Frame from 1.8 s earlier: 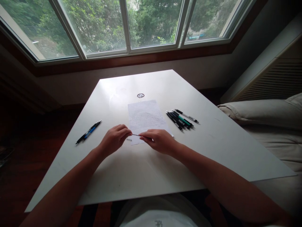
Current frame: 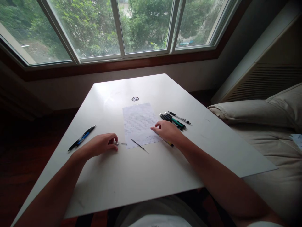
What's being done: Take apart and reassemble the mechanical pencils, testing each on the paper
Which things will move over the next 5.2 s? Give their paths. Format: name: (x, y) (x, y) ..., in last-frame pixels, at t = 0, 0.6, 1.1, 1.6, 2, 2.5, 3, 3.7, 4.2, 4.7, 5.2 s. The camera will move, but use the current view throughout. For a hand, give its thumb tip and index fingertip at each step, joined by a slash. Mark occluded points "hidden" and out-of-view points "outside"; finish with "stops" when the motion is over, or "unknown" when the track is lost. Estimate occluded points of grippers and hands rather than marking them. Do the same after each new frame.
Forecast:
yellow and black pen: (166, 141) (162, 138) (130, 149) (125, 139) (125, 141) (129, 145) (117, 131) (120, 134) (125, 139) stops
thin pen refill: (140, 146) (140, 146) (138, 145) (137, 144) (139, 138) (153, 128) (119, 118) (127, 124) (140, 131) stops
small metal spring: (124, 144) (124, 144) (124, 144) (124, 144) (124, 144) (124, 144) (124, 144) (126, 138) (141, 130) stops
left hand: (118, 148)/(117, 144) (114, 130)/(111, 133) (133, 153)/(133, 154) (126, 144)/(124, 145) (126, 146)/(124, 146) (129, 149)/(126, 150) (118, 135)/(119, 135) (122, 138)/(122, 137) (125, 143)/(124, 142) stops
right hand: (153, 128)/(156, 129) (156, 131)/(160, 134) (137, 138)/(133, 142) (142, 148)/(145, 149) (143, 146)/(145, 147) (142, 137)/(143, 136) (127, 146)/(125, 140) (131, 140)/(128, 141) (147, 131)/(141, 129) (146, 133)/(145, 127) (146, 133)/(147, 122)

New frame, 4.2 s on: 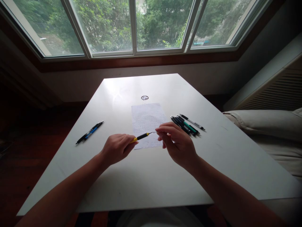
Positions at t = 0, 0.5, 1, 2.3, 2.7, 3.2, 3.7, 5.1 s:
yellow and black pen: (135, 140) (136, 140) (136, 141) (154, 133) (158, 132) (158, 133) (158, 137) (151, 143)
thin pen refill: (151, 132) (153, 134) (152, 134) (167, 120) (164, 115) (162, 116) (155, 119) hidden
silver cone pen tip: (125, 144) (125, 144) (125, 144) (125, 144) (125, 142) (125, 144) (125, 143) (139, 140)
left hand: (135, 144)/(134, 142) (135, 145)/(134, 143) (135, 145)/(135, 143) (130, 137)/(132, 132) (128, 142)/(127, 141) (127, 147)/(128, 146) (128, 144)/(131, 143) (137, 142)/(134, 137)
right hand: (163, 135)/(156, 132) (161, 137)/(160, 131) (161, 137)/(163, 125) (158, 130)/(155, 131) (160, 129)/(157, 126) (159, 130)/(157, 126) (156, 134)/(153, 129) (153, 145)/(151, 144)

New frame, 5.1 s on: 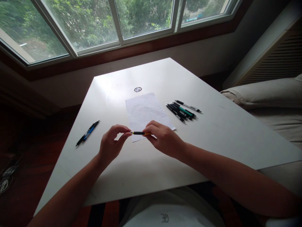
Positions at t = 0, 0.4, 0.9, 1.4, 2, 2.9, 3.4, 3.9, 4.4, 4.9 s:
yellow and black pen: (145, 134) (144, 132) (142, 133) (143, 134) (143, 135) (144, 135) (143, 133) (143, 135) (142, 135) (141, 124)
left hand: (130, 135)/(127, 131) (129, 135)/(125, 133) (130, 135)/(125, 133) (129, 137)/(125, 134) (130, 137)/(126, 134) (129, 136)/(132, 136) (132, 137)/(133, 135) (133, 137)/(133, 137) (133, 138)/(134, 138) (127, 133)/(129, 136)
right hand: (147, 135)/(144, 135) (146, 134)/(143, 132) (144, 136)/(141, 134) (142, 140)/(141, 134) (143, 139)/(145, 137) (144, 138)/(146, 137) (145, 137)/(148, 136) (145, 137)/(147, 137) (144, 137)/(146, 138) (154, 113)/(142, 121)

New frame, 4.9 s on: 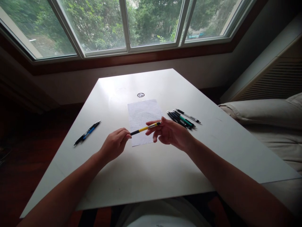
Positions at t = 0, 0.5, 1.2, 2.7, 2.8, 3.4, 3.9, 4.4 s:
yellow and black pen: (144, 129) (146, 133) (161, 131) (153, 131) (153, 130) (156, 129) (152, 124) (156, 120)
left hand: (130, 137)/(131, 140) (135, 142)/(135, 143) (137, 145)/(138, 135) stops
right hand: (159, 120)/(146, 126) (160, 120)/(149, 128) (150, 130)/(149, 126) (146, 135)/(143, 136) (146, 135)/(144, 136) (149, 129)/(147, 126) (154, 125)/(149, 120) (157, 120)/(160, 111)

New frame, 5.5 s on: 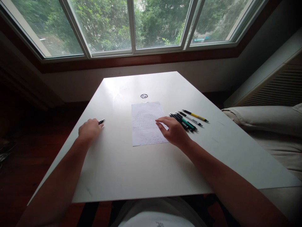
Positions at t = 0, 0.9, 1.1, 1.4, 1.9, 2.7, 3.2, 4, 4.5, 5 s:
blue and black pen: (101, 122) (146, 133) (146, 136) (146, 136) (146, 135) (147, 135) (149, 134) (163, 124) (156, 127) (153, 131)
thin pen refill: hidden hidden hidden hidden hidden hidden hidden (137, 125) (143, 132) (144, 133)
left hand: (103, 124)/(98, 125) (133, 136)/(134, 132) (134, 138)/(136, 136) (134, 137)/(132, 142) (135, 138)/(134, 137) (136, 139)/(135, 135) (134, 137)/(133, 136) (128, 129)/(129, 128) (136, 137)/(138, 137) (134, 135)/(135, 135)
right hand: (159, 123)/(155, 121) (148, 137)/(143, 137) (148, 137)/(147, 142) (148, 139)/(146, 138) (149, 139)/(148, 137) (149, 138)/(148, 137) (150, 137)/(149, 134) (160, 128)/(164, 128) (149, 131)/(148, 129) (151, 135)/(154, 136)

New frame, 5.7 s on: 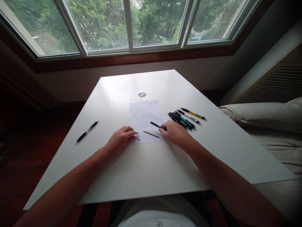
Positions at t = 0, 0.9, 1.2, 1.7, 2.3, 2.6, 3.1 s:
blue and black pen: (160, 127) (162, 129) (163, 128) (137, 143) (133, 134) (136, 138) (137, 140)
thin pen refill: (152, 134) (152, 134) (152, 134) (152, 134) (152, 134) (158, 121) (153, 127)
left hand: (134, 137)/(138, 135) (128, 130)/(126, 132) (130, 132)/(127, 135) (136, 136)/(138, 140) (135, 138)/(136, 137) (137, 141)/(138, 139) (138, 143)/(139, 140)
right hand: (160, 130)/(161, 131) (163, 127)/(166, 128) (164, 129)/(166, 130) (145, 142)/(142, 143) (157, 140)/(160, 141) (154, 127)/(153, 130) (148, 133)/(147, 133)

